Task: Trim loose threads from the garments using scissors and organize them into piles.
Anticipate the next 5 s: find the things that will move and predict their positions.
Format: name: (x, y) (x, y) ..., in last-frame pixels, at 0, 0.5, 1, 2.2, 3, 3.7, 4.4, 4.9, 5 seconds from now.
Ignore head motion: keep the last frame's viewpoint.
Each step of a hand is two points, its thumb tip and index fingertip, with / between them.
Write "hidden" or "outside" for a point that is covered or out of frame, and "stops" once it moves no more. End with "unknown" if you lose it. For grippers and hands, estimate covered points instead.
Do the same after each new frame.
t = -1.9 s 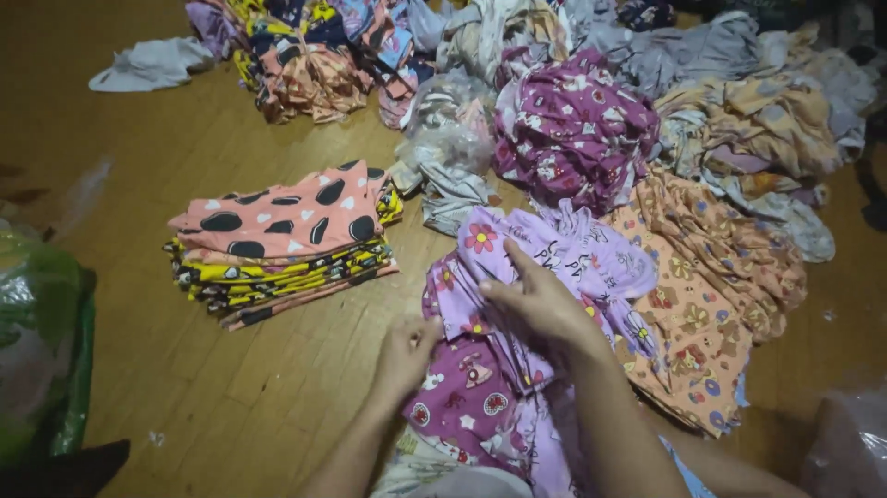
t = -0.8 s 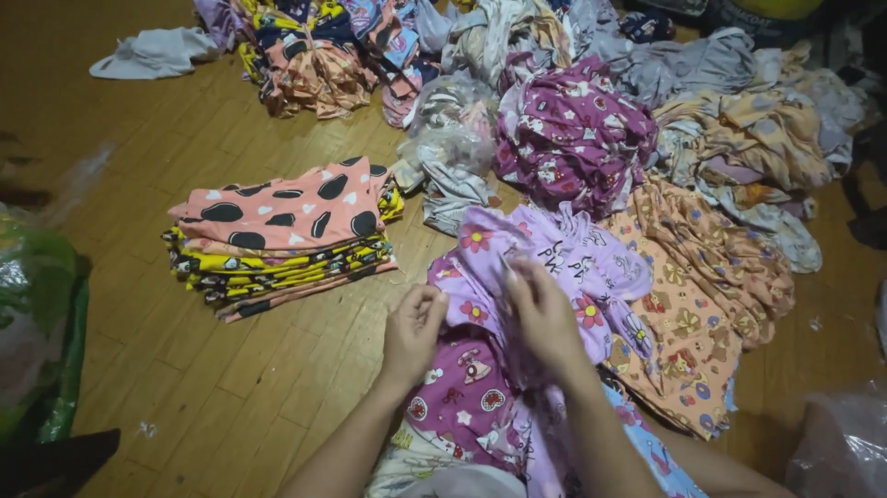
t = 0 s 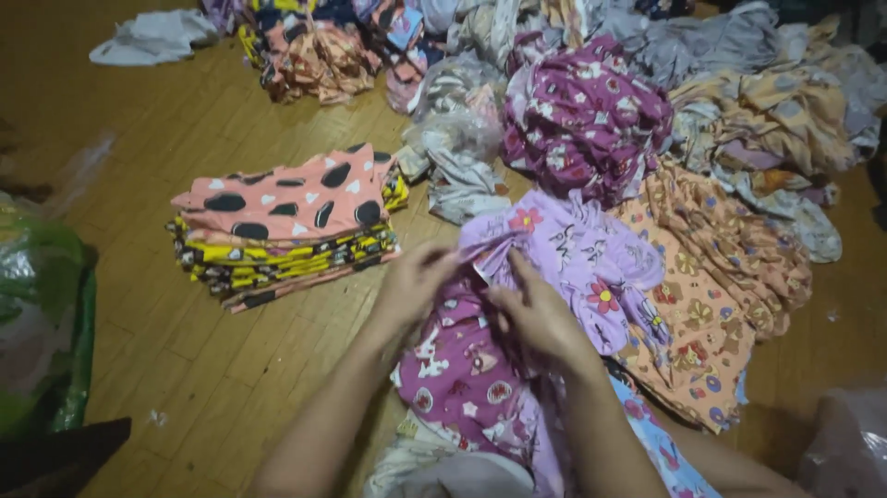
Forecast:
left hand: (465, 265)/(465, 264) (446, 278)/(448, 280) (446, 278)/(450, 282) (476, 259)/(470, 261) (445, 271)/(438, 282) (445, 271)/(444, 276) (473, 304)/(456, 253) (468, 309)/(459, 257) (469, 313)/(462, 259)
right hand: (492, 289)/(509, 251) (501, 292)/(511, 249) (503, 289)/(501, 262) (502, 312)/(495, 314) (487, 286)/(484, 246) (485, 283)/(482, 244) (494, 276)/(486, 255) (497, 344)/(493, 353) (493, 342)/(491, 348)

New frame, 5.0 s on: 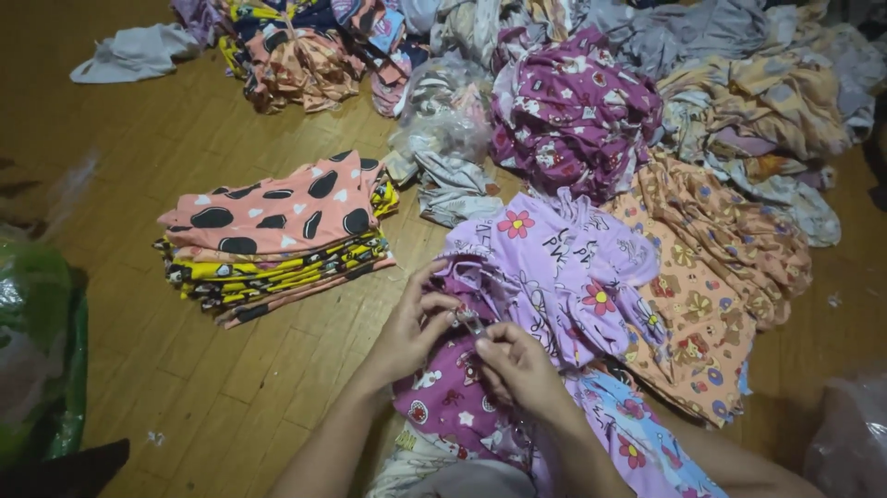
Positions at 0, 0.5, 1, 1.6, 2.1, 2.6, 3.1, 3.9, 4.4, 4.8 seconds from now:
bunch of lilac floral garments: (559, 266) (559, 265) (559, 256) (558, 258) (553, 264) (552, 266) (549, 270) stops
left hand: (456, 314)/(446, 260) (457, 316)/(443, 260) (446, 270)/(445, 257) (443, 317)/(436, 317) (437, 288)/(438, 291) (442, 290)/(461, 289) (470, 326)/(467, 314) (478, 341)/(479, 327) (483, 347)/(490, 339) (479, 346)/(489, 332)
right hand: (482, 342)/(481, 348) (503, 325)/(491, 336) (469, 296)/(474, 279) (474, 287)/(478, 279) (498, 330)/(489, 331) (518, 374)/(510, 391) (496, 369)/(484, 378) (493, 365)/(487, 377) (487, 355)/(483, 369) (509, 353)/(497, 376)

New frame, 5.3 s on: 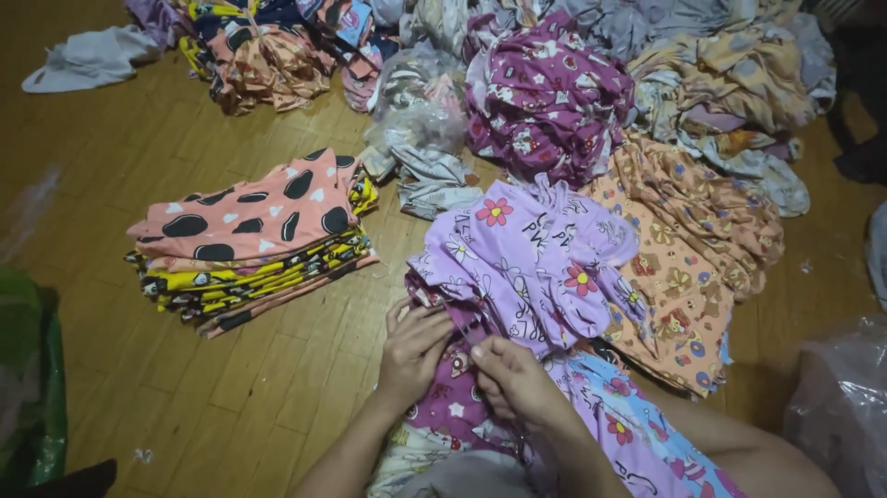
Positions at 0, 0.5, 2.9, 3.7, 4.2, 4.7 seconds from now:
stack of pink spotted and yellow garments: (255, 239) (255, 239) (255, 239) (234, 238) (265, 255) (307, 248)
left hand: (451, 335)/(457, 323) (447, 334)/(454, 321) outside (267, 292)/(266, 236) (336, 267)/(307, 247) (372, 260)/(357, 246)
right hand: (476, 350)/(477, 367) (469, 334)/(468, 354) outside (607, 258)/(596, 231) (649, 265)/(650, 256) (635, 312)/(633, 307)

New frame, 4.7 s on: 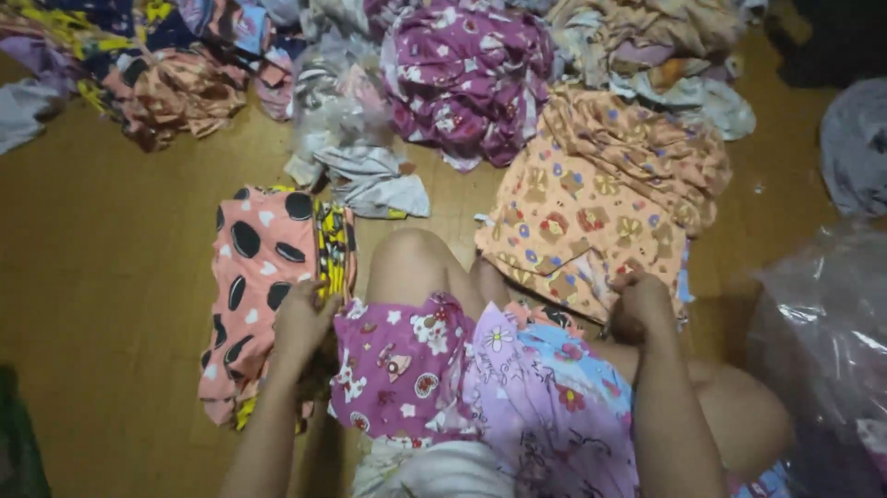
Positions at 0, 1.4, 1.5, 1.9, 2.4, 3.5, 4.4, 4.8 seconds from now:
stack of pink spotted and yellow garments: (274, 297) (284, 337) stops
metal scissors: (608, 324) (635, 367) (635, 368) (634, 367) (633, 349) (502, 362) (508, 401) (473, 358)
white fabric scrap: (395, 195) (395, 195) (424, 214) (414, 187) (411, 72) (455, 279) (444, 287) (437, 294)
left hand: (341, 298)/(324, 285) (431, 240)/(433, 233) (428, 242)/(429, 239) (412, 151)/(404, 172) (384, 23)/(392, 31) (444, 263)/(456, 245) (459, 326)/(431, 289) (460, 345)/(433, 303)
right hand: (621, 292)/(618, 286) (652, 339)/(666, 344) (649, 339)/(665, 345) (634, 368)/(643, 376) (642, 349)/(637, 347) (531, 401)/(530, 380) (518, 433)/(506, 444) (486, 377)/(471, 410)

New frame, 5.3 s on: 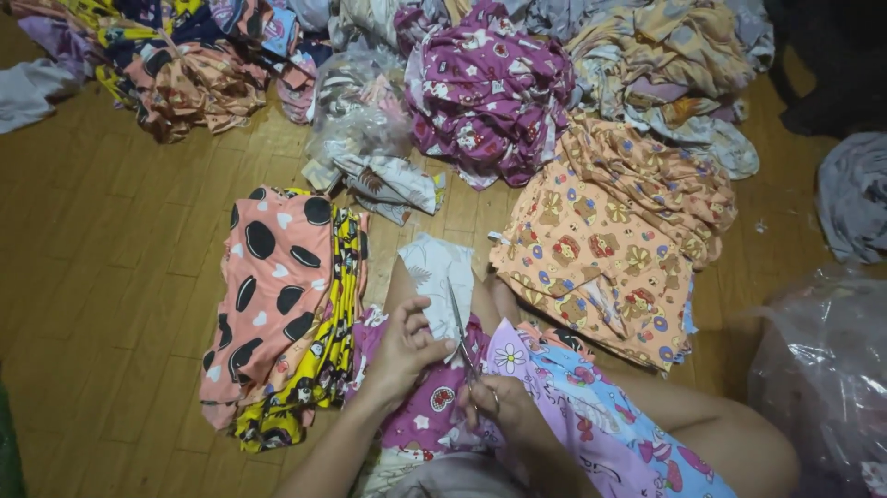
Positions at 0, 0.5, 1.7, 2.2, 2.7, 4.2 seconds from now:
metal scissors: (466, 354) (480, 365) (602, 342) stops
white fabric scrap: (439, 279) (443, 278) (448, 268) (525, 342) (542, 308) (575, 304)
left hand: (451, 345)/(432, 305) (435, 340)/(426, 306) (436, 313)/(431, 323) (370, 334)/(368, 347) (176, 279)/(159, 274) (431, 347)/(403, 385)
right hand: (465, 384)/(460, 407) (485, 413)/(492, 410) (486, 262)/(482, 256) (694, 311)/(695, 330) outside (700, 214)/(711, 261)

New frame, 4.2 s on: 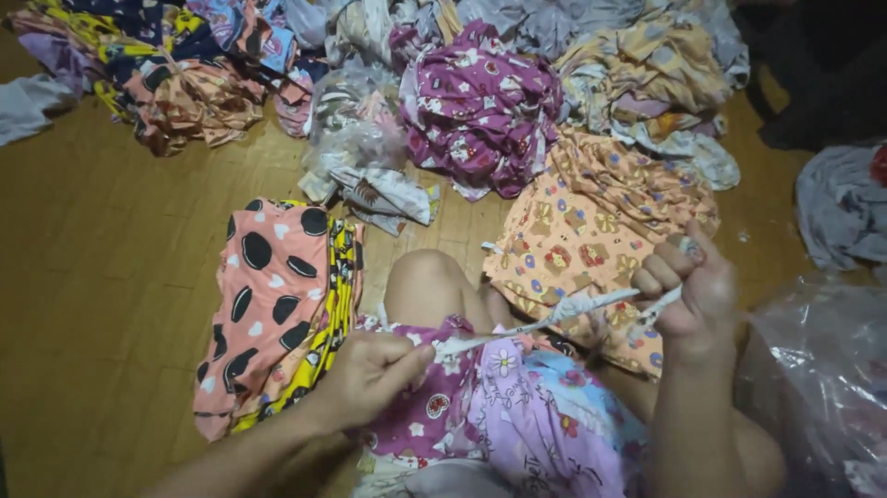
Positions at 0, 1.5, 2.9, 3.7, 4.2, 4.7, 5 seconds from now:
white fabric scrap: (571, 308) (525, 340) (569, 384) (562, 337) (589, 362) (552, 351) (543, 378)
left hand: (431, 352)/(403, 390) (521, 314)/(541, 318) (565, 366)/(592, 368) (568, 328)/(583, 314) (582, 358)/(603, 329) (569, 319)/(566, 325) (554, 313)/(543, 318)
right hand: (689, 221)/(701, 266) (547, 332)/(534, 341) (584, 372)/(580, 378) (555, 361)/(551, 304) (594, 330)/(579, 334) (557, 362)/(554, 339) (544, 353)/(529, 369)

